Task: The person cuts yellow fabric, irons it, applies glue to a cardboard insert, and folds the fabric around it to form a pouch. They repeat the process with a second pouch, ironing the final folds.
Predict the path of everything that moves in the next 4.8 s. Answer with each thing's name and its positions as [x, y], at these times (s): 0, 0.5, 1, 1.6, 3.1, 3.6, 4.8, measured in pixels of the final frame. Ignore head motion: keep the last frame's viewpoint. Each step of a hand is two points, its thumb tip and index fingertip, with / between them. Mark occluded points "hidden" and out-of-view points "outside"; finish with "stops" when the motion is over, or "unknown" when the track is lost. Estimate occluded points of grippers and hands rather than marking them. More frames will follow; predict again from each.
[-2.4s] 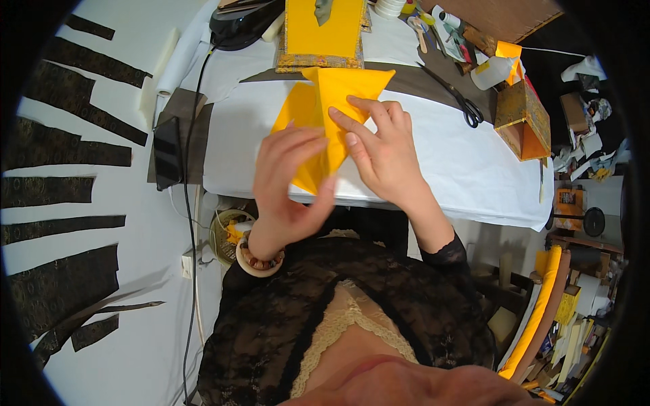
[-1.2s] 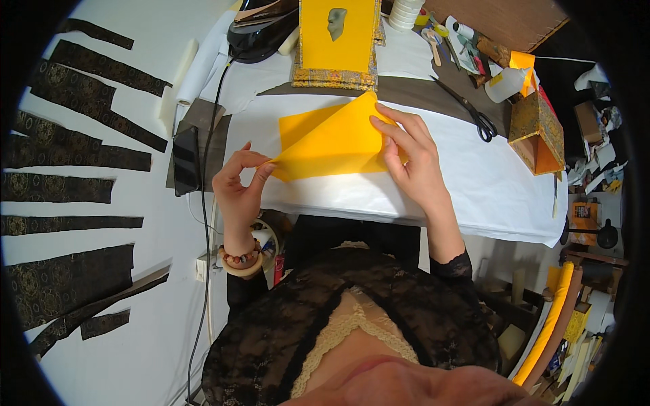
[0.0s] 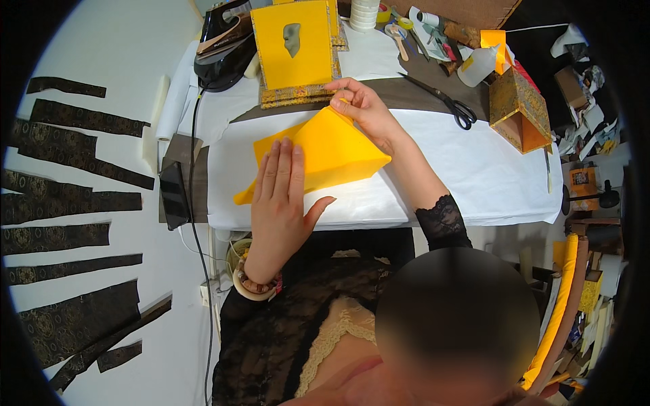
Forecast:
yellow fabric pouch with cardboard insert: [325, 152] [315, 157] [307, 156] [297, 158] [324, 150] [307, 138] [323, 169]
right hand: [331, 100]/[323, 91] [302, 173]/[288, 136] [303, 178]/[288, 136] [306, 184]/[289, 133] [352, 173]/[358, 123] [402, 149]/[402, 135] [384, 126]/[379, 129]

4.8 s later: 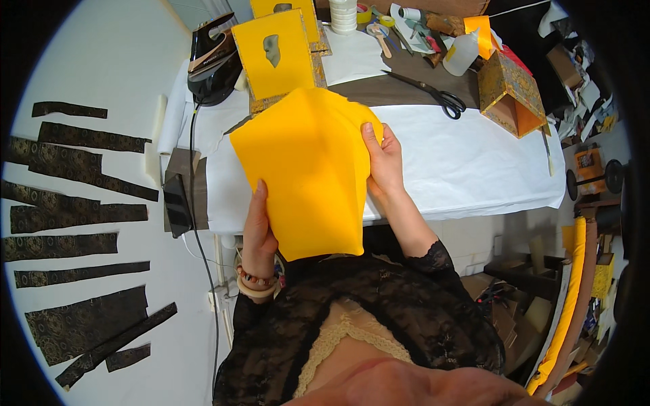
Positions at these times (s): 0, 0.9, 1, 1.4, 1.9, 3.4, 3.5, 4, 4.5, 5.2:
yellow fabric pouch with cardboard insert: [310, 171] [343, 172] [357, 171] [366, 167] [340, 166] [320, 157] [319, 153] [315, 155] stops
left hand: [259, 183]/[282, 172] [266, 174]/[309, 158] [270, 169]/[315, 151] [292, 168]/[321, 148] [301, 177]/[307, 160] [291, 170]/[314, 155] [291, 166]/[313, 152] [288, 182]/[276, 162] [318, 191]/[302, 170] [316, 187]/[309, 169]
right hand: [365, 123]/[361, 127] [378, 125]/[369, 115] [382, 127]/[371, 118] [386, 135]/[370, 128] [384, 130]/[364, 129] [338, 170]/[347, 148] [333, 166]/[347, 144] [323, 169]/[341, 149] [327, 178]/[343, 157] [326, 184]/[339, 161]

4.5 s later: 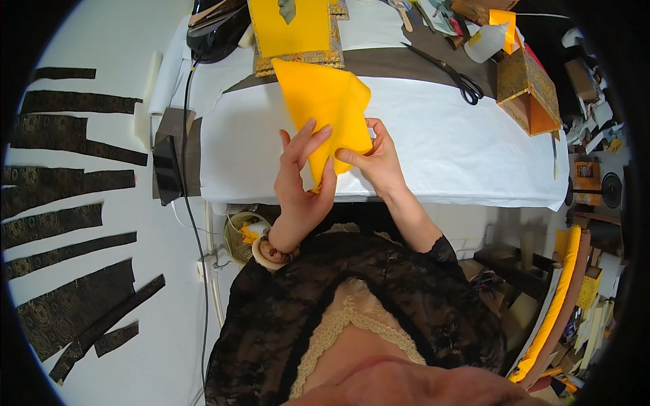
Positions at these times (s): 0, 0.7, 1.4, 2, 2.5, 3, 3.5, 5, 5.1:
yellow fabric pouch with cardboard insert: [327, 114] [325, 116] [323, 114] [318, 115] [314, 109] [317, 132] [348, 111] [352, 124] [351, 126]
left hand: [328, 160]/[315, 136] [326, 156]/[322, 136] [321, 159]/[333, 134] [322, 170]/[312, 160] [330, 178]/[322, 176] [327, 211]/[328, 210] [275, 180]/[259, 162] [292, 168]/[283, 160] [292, 171]/[282, 161]
right hand: [337, 147]/[355, 127] [334, 153]/[349, 130] [346, 106]/[361, 94] [342, 110]/[357, 101] [382, 89]/[390, 73] [389, 89]/[388, 74] [417, 107]/[419, 94] [413, 128]/[419, 120] [413, 131]/[419, 123]

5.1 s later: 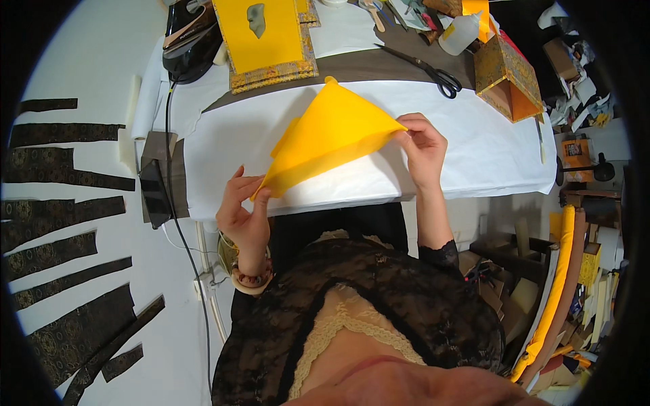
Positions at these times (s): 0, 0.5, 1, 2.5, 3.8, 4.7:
yellow fabric pouch with cardboard insert: [328, 135] [323, 135] [323, 134] [340, 139] [347, 135] [347, 136]
left hand: [274, 186]/[264, 177] [273, 178]/[270, 172] [265, 164]/[270, 158] [294, 161]/[284, 145] [278, 167]/[274, 162] [280, 169]/[274, 165]
right hand: [391, 133]/[397, 125] [382, 125]/[384, 129] [400, 85]/[383, 86] [397, 115]/[387, 93] [395, 121]/[383, 114] [393, 145]/[383, 120]

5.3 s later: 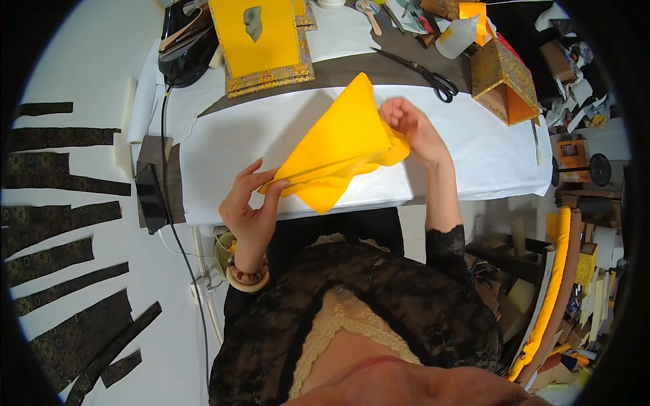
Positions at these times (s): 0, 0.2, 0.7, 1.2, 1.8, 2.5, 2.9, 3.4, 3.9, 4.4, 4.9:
yellow fabric pouch with cardboard insert: [340, 145] [337, 145] [338, 145] [337, 145] [343, 140] [344, 137] [344, 137] [339, 137] [332, 130] [336, 130] [337, 132]
left hand: [279, 179]/[272, 172] [277, 178]/[270, 174] [274, 179]/[273, 178] [272, 181]/[266, 176] [330, 163]/[344, 139] [338, 155]/[339, 130] [338, 160]/[341, 125] [302, 165]/[303, 134] [297, 156]/[295, 122] [308, 167]/[296, 132] [290, 181]/[283, 177]
right hand: [398, 116]/[378, 112] [378, 64]/[359, 82] [360, 70]/[361, 88] [363, 74]/[360, 92] [360, 75]/[355, 90] [356, 151]/[375, 127] [377, 140]/[405, 113] [328, 192]/[317, 167] [334, 159]/[334, 159] [332, 157]/[338, 167] [334, 156]/[337, 161]

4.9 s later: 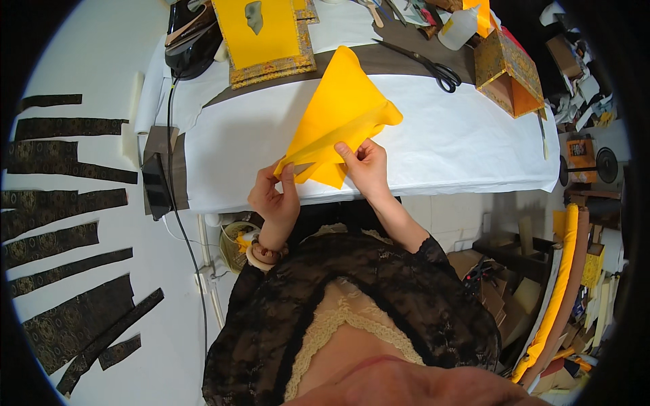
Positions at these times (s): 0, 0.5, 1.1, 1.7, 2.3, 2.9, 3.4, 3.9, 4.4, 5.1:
yellow fabric pouch with cardboard insert: [338, 120] [338, 118] [338, 115] [317, 112] [295, 99] [323, 104] [320, 141] [327, 140] [333, 138] [334, 139]
left hand: [290, 167]/[284, 163] [302, 156]/[289, 151] [309, 147]/[292, 133] [274, 133]/[268, 127] [273, 145]/[289, 133] [286, 157]/[306, 149] [214, 182]/[216, 163] [250, 170]/[251, 164] [245, 173]/[249, 165] [249, 177]/[251, 171]
right hand: [336, 145]/[339, 150] [331, 148]/[326, 143] [342, 117]/[378, 84] [394, 88]/[402, 74] [330, 218]/[320, 183] [346, 121]/[374, 68] [389, 140]/[383, 134] [340, 81]/[336, 103] [350, 75]/[348, 91] [343, 79]/[341, 93]

